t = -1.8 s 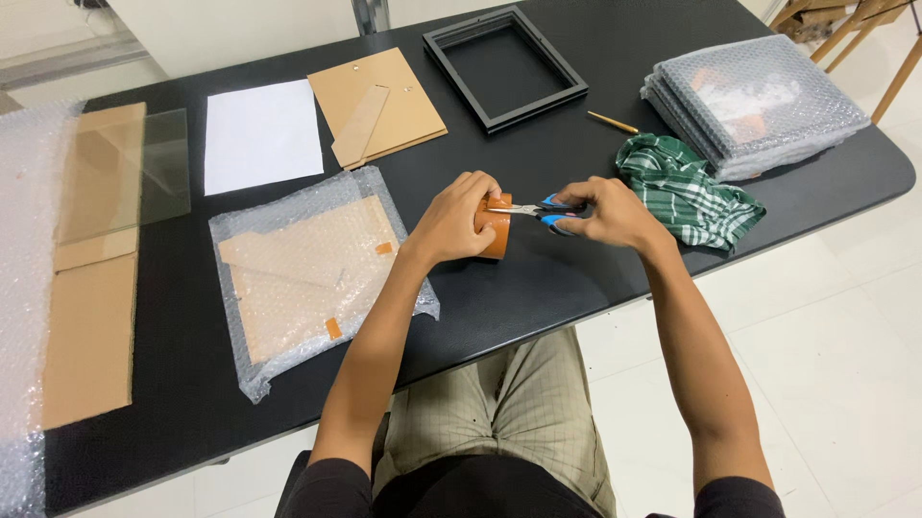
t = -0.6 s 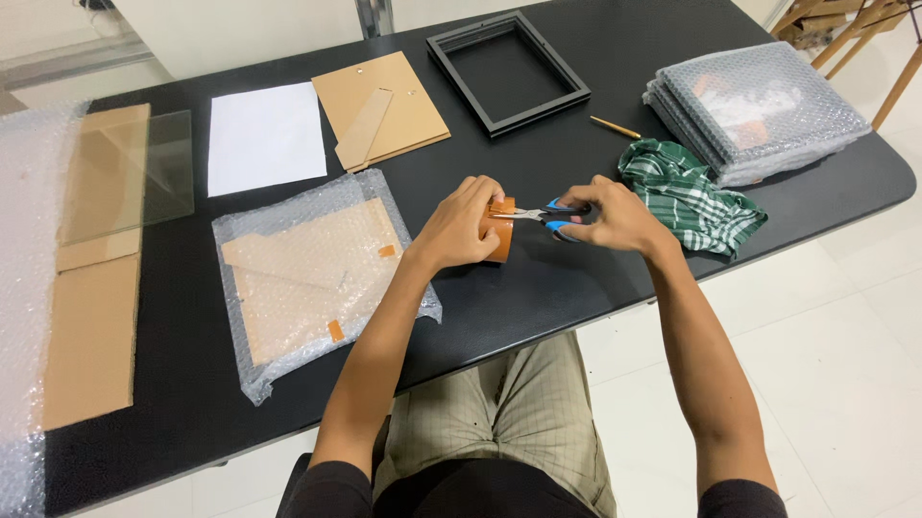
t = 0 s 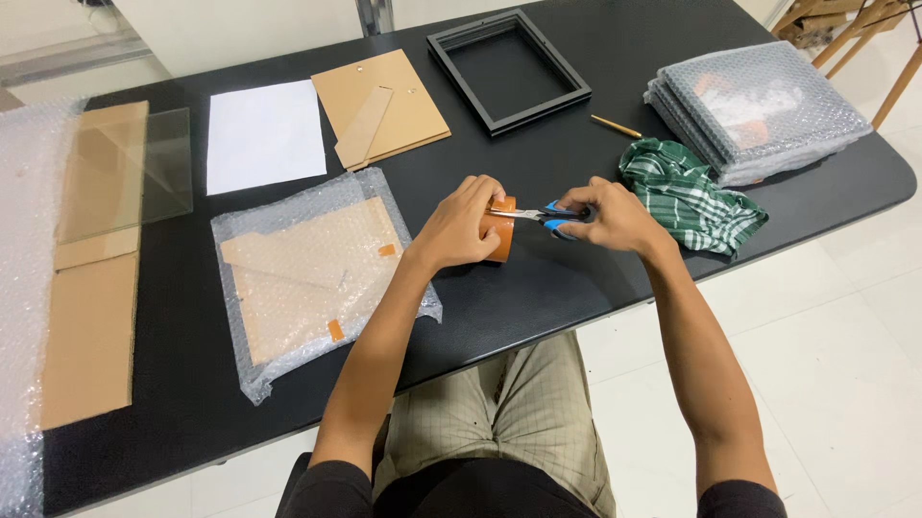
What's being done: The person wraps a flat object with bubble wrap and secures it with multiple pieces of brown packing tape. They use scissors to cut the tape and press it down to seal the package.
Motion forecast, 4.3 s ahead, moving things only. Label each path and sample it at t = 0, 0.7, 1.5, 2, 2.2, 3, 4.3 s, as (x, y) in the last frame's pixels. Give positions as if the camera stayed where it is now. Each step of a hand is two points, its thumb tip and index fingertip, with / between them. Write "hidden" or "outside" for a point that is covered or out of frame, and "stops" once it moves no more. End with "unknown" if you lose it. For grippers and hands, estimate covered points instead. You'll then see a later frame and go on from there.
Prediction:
brown packing tape roll: (498, 230) (494, 228) (470, 191) stops
small piece of brown tape: hidden hidden (390, 198) (347, 226) (348, 174) (313, 180) (386, 154)
left hand: (489, 238)/(497, 209) (489, 239)/(489, 198) (394, 226)/(386, 201) (350, 250)/(347, 220) (306, 245)/(292, 209) (314, 241)/(307, 225) (247, 269)/(215, 259)
right hand: (566, 229)/(559, 212) (558, 241)/(565, 227) (461, 215)/(458, 190) (349, 218)/(346, 208) (352, 178)/(352, 175) (336, 206)/(318, 181) (377, 222)/(385, 163)

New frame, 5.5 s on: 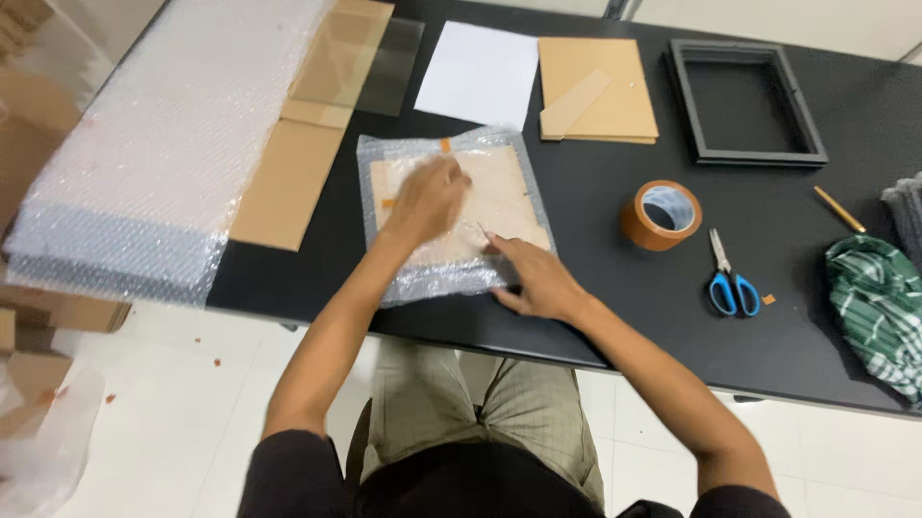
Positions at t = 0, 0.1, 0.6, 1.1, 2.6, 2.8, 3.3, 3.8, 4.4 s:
bubble-wrapped flat frame: (454, 214) (454, 210) (450, 218) (446, 217) (441, 214) stops
small piece of brown tape: (481, 229) (481, 239) (470, 249) (468, 215) (458, 219) (465, 208) (469, 231) (455, 259) (457, 256)
left hand: (455, 188)/(459, 185) (463, 252)/(460, 242) (453, 281)/(451, 279) (453, 276)/(447, 279) (443, 269)/(441, 272) (447, 271)/(443, 272) (443, 272)/(440, 271) (445, 266)/(439, 269) (444, 263)/(442, 268)
right hand: (493, 292)/(487, 228) (497, 290)/(489, 243) (475, 300)/(471, 259) (482, 272)/(468, 215) (468, 265)/(463, 217) (470, 268)/(462, 219) (473, 242)/(475, 228) (462, 256)/(464, 257) (460, 263)/(462, 255)

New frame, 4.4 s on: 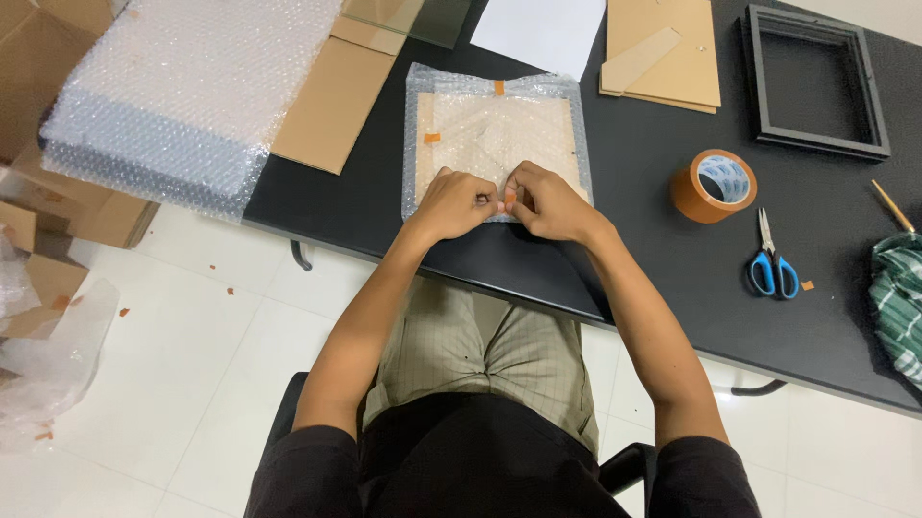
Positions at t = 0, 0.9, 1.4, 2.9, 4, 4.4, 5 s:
brown packing tape roll: (715, 186) (715, 186) (715, 186) (715, 186) (621, 154) stops
bubble-wrapped flat frame: (496, 147) (500, 153) (501, 153) (529, 188) stops
small piece of brown tape: (510, 199) (508, 207) (504, 211) (606, 208) stops
left hand: (492, 206)/(490, 211) (500, 212)/(492, 216) (501, 211)/(494, 214) (531, 211)/(529, 169) (639, 172)/(651, 109) (625, 176)/(643, 121) (639, 153)/(648, 140)
right hand: (512, 206)/(515, 199) (512, 204)/(511, 200) (513, 211)/(513, 209) (575, 223)/(594, 190) (643, 181)/(662, 161) (650, 149)/(654, 142) (648, 149)/(651, 150)

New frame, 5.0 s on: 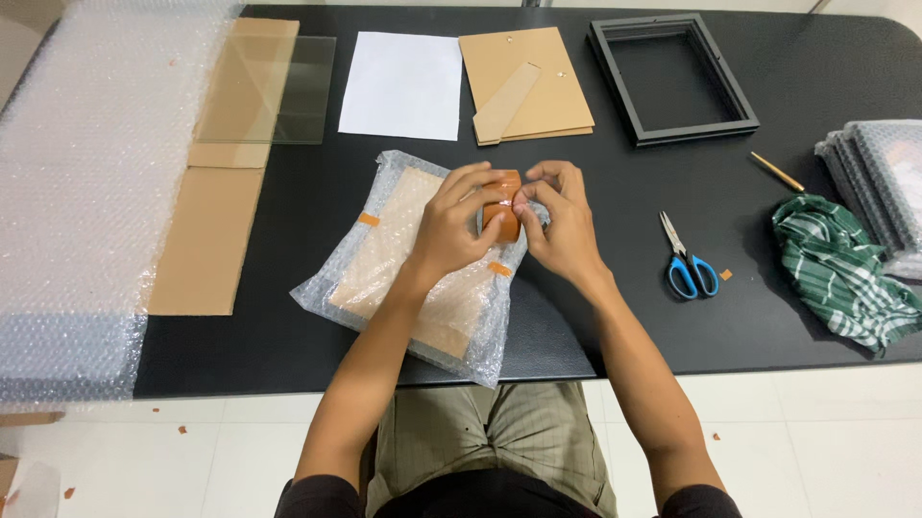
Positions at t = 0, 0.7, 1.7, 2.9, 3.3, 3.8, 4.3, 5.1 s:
left hand: (507, 215)/(510, 201) (499, 206)/(498, 193) (504, 185)/(504, 187) (503, 216)/(501, 194) (496, 209)/(498, 192) (472, 178)/(481, 186) (500, 185)/(498, 185) (507, 185)/(506, 186)
right hand: (518, 204)/(520, 205) (511, 197)/(517, 204) (587, 211)/(611, 184) (516, 194)/(516, 188) (505, 189)/(504, 189) (508, 186)/(505, 187) (511, 184)/(510, 186) (517, 183)/(514, 183)

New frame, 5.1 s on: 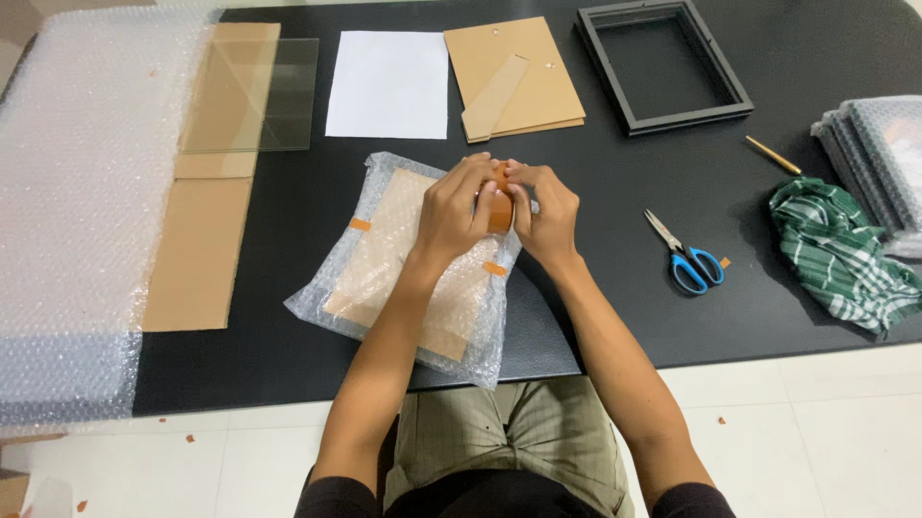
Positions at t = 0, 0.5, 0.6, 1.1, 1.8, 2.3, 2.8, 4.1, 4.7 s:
blue-handled scissors: (683, 255) (678, 251) (682, 251) (658, 222) (564, 195) (559, 194) (554, 196) (551, 190) (583, 218)
left hand: (497, 184)/(497, 185) (500, 189)/(494, 174) (496, 184)/(493, 172) (486, 179)/(488, 176) (495, 177)/(496, 183) (493, 194)/(495, 190) (494, 184)/(493, 188) (489, 169)/(488, 172) (480, 200)/(485, 176)
right hand: (507, 182)/(504, 182) (674, 274)/(685, 263) (689, 275)/(703, 259) (671, 249)/(677, 234) (594, 209)/(584, 189) (587, 209)/(576, 187) (586, 205)/(574, 190) (585, 204)/(577, 183) (600, 229)/(604, 217)

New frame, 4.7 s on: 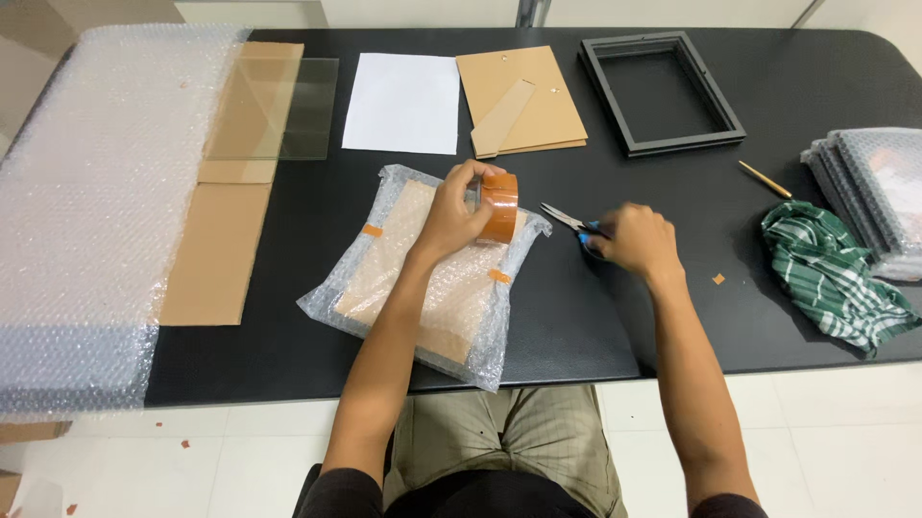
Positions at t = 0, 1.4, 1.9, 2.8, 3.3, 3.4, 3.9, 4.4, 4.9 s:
brown packing tape roll: (497, 209) (631, 192) (643, 192) (636, 194) stops
bubble-wrapped flat frame: (421, 270) (432, 269) (428, 265) (372, 255) (359, 259) stops
small piece of brown tape: (490, 171) (616, 167) (557, 200) (442, 264) (458, 256) (459, 259) (452, 228) (470, 241) (457, 278)
left hand: (487, 207)/(493, 184) (425, 220)/(402, 192) (424, 218)/(420, 186) (391, 312)/(411, 271) (446, 305)/(436, 295) (448, 299)/(436, 299) (459, 291)/(450, 283) (449, 281)/(439, 290) (450, 283)/(439, 286)
right hand: (599, 241)/(603, 230) (606, 204)/(635, 168) (616, 206)/(647, 173) (474, 316)/(451, 272) (462, 293)/(456, 255) (455, 309)/(454, 258) (462, 282)/(460, 232) (480, 248)/(476, 235) (469, 285)/(472, 284)

